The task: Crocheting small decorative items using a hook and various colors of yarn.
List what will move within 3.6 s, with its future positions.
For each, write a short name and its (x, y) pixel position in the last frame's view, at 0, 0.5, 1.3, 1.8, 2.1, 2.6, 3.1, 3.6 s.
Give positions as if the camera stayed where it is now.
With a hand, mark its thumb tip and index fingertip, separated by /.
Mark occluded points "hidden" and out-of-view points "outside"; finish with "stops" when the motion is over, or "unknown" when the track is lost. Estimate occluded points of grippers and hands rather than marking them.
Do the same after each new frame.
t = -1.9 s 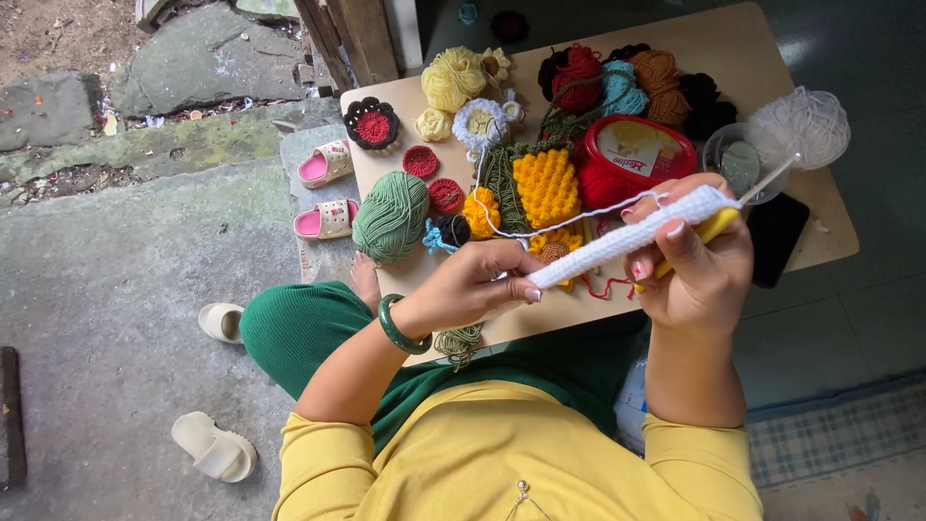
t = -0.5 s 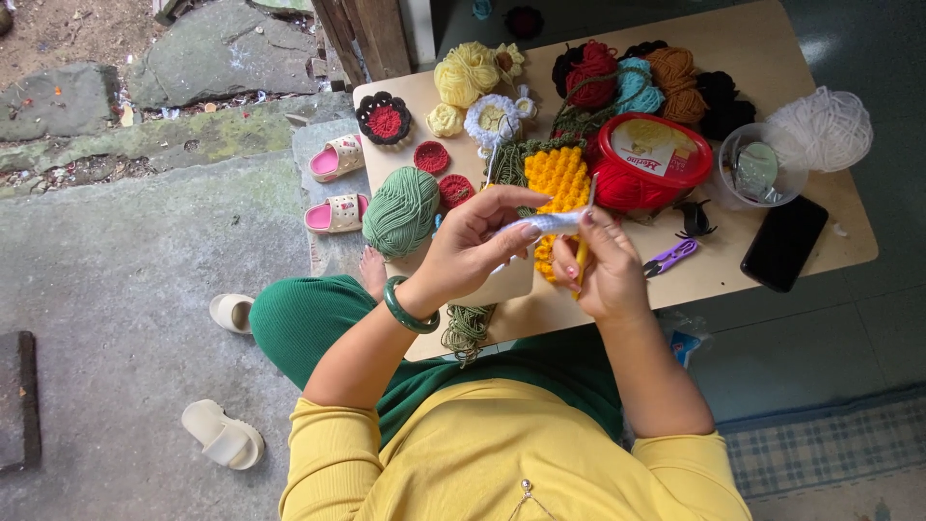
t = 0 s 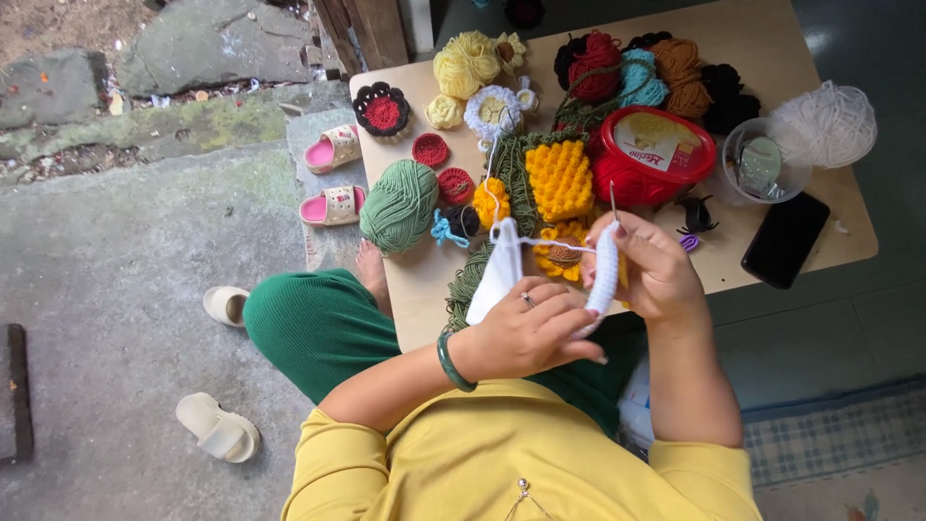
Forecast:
white crocheted bag with strap: (503, 282) (543, 284) (491, 269) (483, 265) (479, 272) (477, 282) stops
yellow-handled crochet hook: (619, 246) (686, 275) (617, 191) (581, 186) (590, 188) (580, 193) stops
left hand: (607, 351)/(597, 313) (525, 262)/(541, 216) (515, 195)/(522, 196) (490, 203)/(497, 205) (474, 209)/(483, 211) (482, 225)/(486, 227) stops
right hand: (616, 225)/(589, 238) (688, 250)/(651, 242) (606, 206)/(590, 194) (566, 196)/(562, 211) (578, 203)/(572, 209) (567, 210)/(570, 220) (572, 221)/(590, 222) (576, 213)/(573, 207)

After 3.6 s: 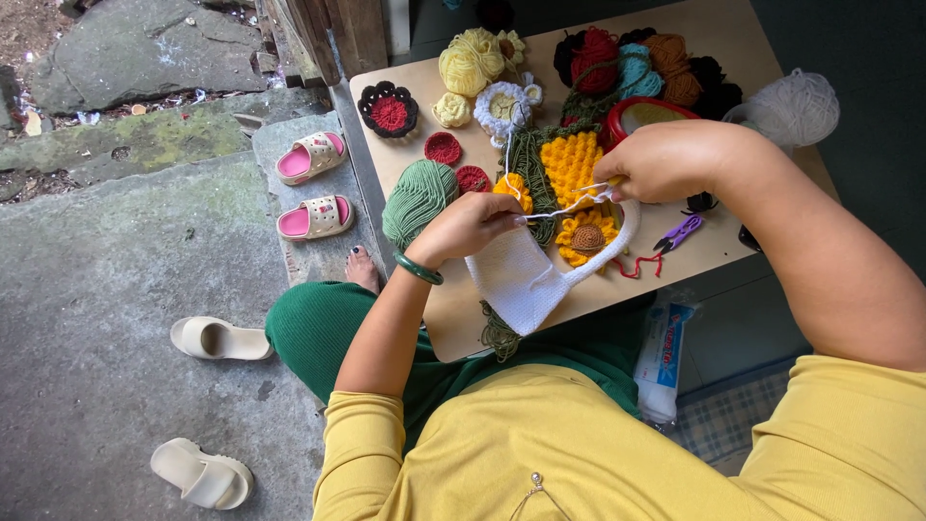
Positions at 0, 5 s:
left hand: (521, 220)/(526, 219) (284, 138)/(282, 96)

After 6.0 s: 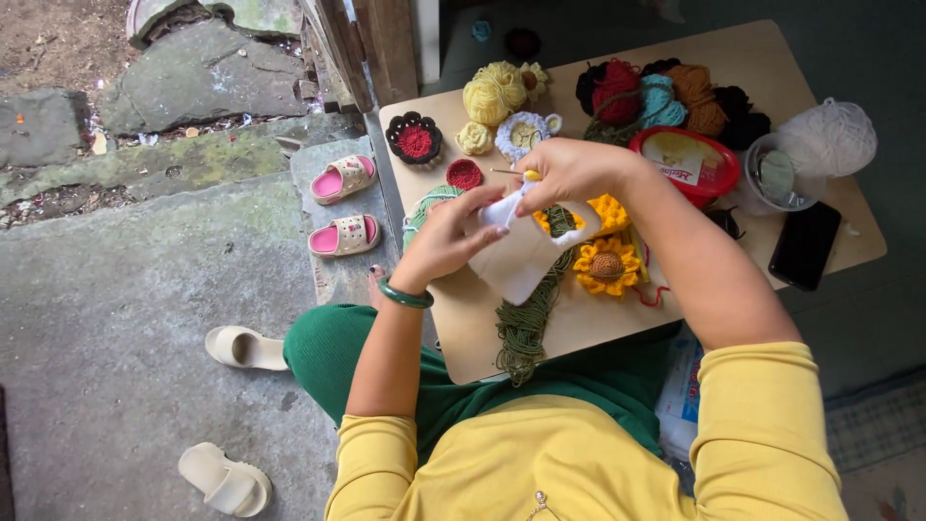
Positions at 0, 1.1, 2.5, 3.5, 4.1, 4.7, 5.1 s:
yellow-handled crochet hook: (530, 175) (593, 154) (623, 261) (642, 278) (646, 285) (663, 287) (647, 279)
left hand: (503, 234)/(505, 195) (485, 208)/(495, 189) (605, 267)/(611, 217) (615, 280)/(623, 240) (606, 282)/(619, 251) (608, 276)/(617, 243) (606, 267)/(619, 245)
right hand: (518, 216)/(526, 208) (581, 186)/(567, 167) (600, 275)/(626, 225) (646, 282)/(628, 260) (669, 293)/(629, 276) (658, 297)/(623, 273) (646, 290)/(621, 265)

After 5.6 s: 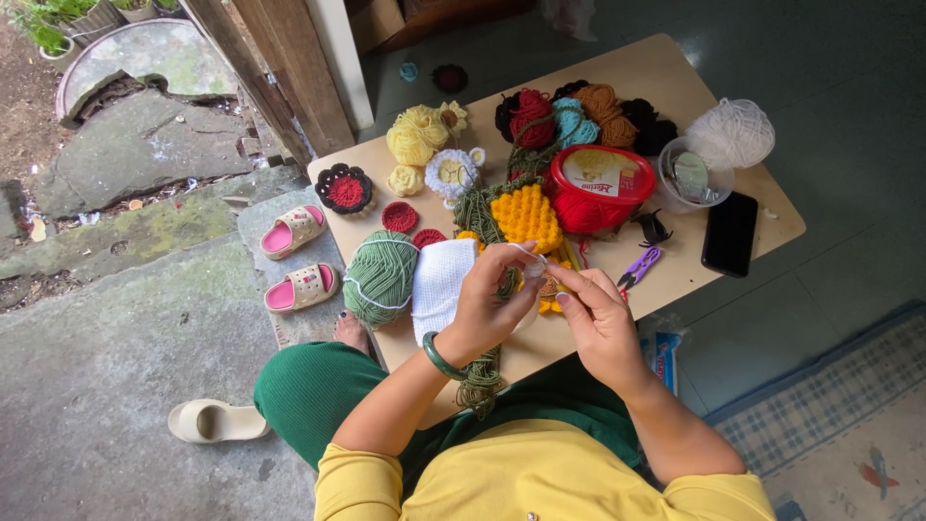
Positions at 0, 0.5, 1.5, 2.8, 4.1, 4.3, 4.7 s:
yellow-handled crochet hook: (567, 284) (564, 281) (567, 296) (579, 300) (576, 305) (581, 304) (603, 311)
left hand: (539, 277)/(534, 257) (543, 286)/(534, 248) (552, 298)/(563, 270) (540, 302)/(557, 277) (554, 313)/(559, 284) (549, 306)/(561, 286) (544, 301)/(558, 292)
right hand: (564, 293)/(548, 265) (557, 290)/(546, 267) (569, 301)/(560, 280) (588, 306)/(581, 298) (590, 313)/(564, 296) (603, 318)/(569, 301) (605, 324)/(567, 305)

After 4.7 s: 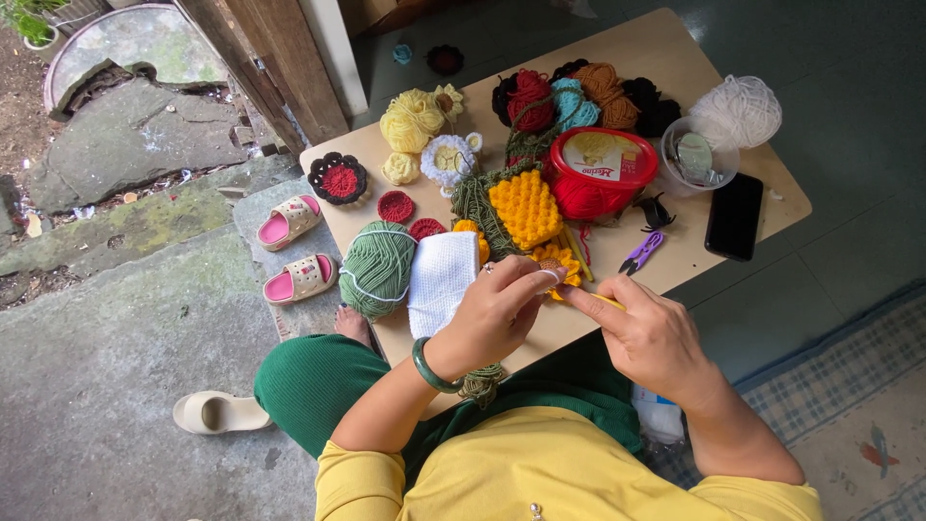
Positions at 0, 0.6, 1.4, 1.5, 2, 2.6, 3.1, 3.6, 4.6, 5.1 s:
yellow-handled crochet hook: (603, 300) (577, 288) (576, 288) (575, 288) (577, 288) (576, 285) (578, 290) (577, 290) (566, 290) (586, 293)
left hand: (543, 290)/(557, 281) (542, 284)/(558, 277) (544, 284)/(557, 273) (544, 284)/(555, 271) (547, 287)/(557, 272) (547, 286)/(553, 266) (551, 290)/(553, 264) (548, 286)/(557, 272) (552, 285)/(543, 249) (535, 286)/(539, 247)
right hand: (605, 312)/(566, 294) (584, 306)/(558, 287) (580, 302)/(558, 280) (579, 302)/(557, 278) (585, 304)/(560, 283) (583, 299)/(560, 276) (589, 304)/(562, 287) (583, 304)/(558, 284) (565, 296)/(557, 271) (586, 296)/(553, 276)

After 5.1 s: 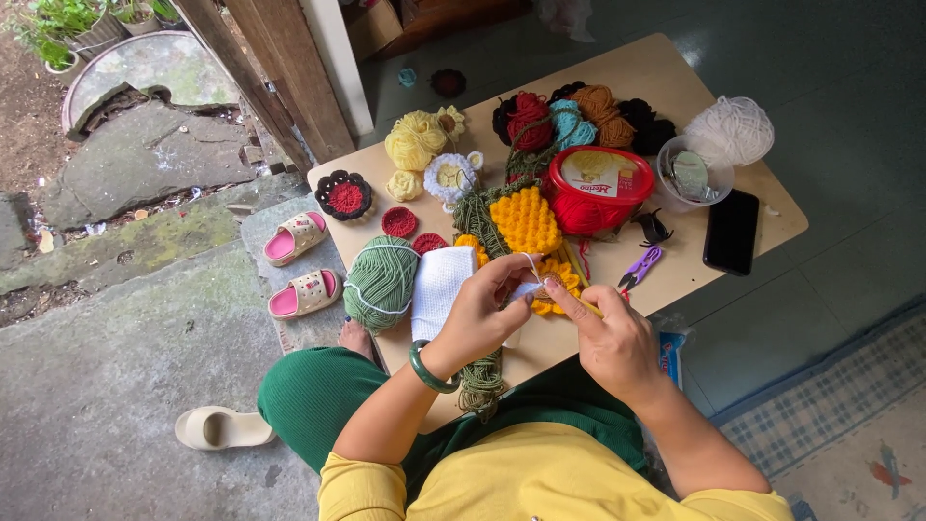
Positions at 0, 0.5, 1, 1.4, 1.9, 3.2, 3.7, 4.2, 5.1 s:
yellow-handled crochet hook: (584, 304) (565, 304) (591, 310) (580, 309) (576, 310) (599, 318) (574, 312) stops
left hand: (534, 297)/(538, 260) (554, 308)/(568, 271) (542, 305)/(551, 260) (535, 305)/(551, 271) (564, 334)/(564, 285) (555, 314)/(565, 292) (564, 311)/(570, 287) (552, 309)/(548, 260) (561, 309)/(563, 260)
right hand: (584, 308)/(552, 287) (571, 314)/(560, 282) (583, 307)/(578, 287) (585, 318)/(572, 308) (581, 320)/(563, 299) (601, 329)/(561, 314) (578, 321)/(559, 300) (574, 312)/(557, 289) (587, 313)/(582, 287)

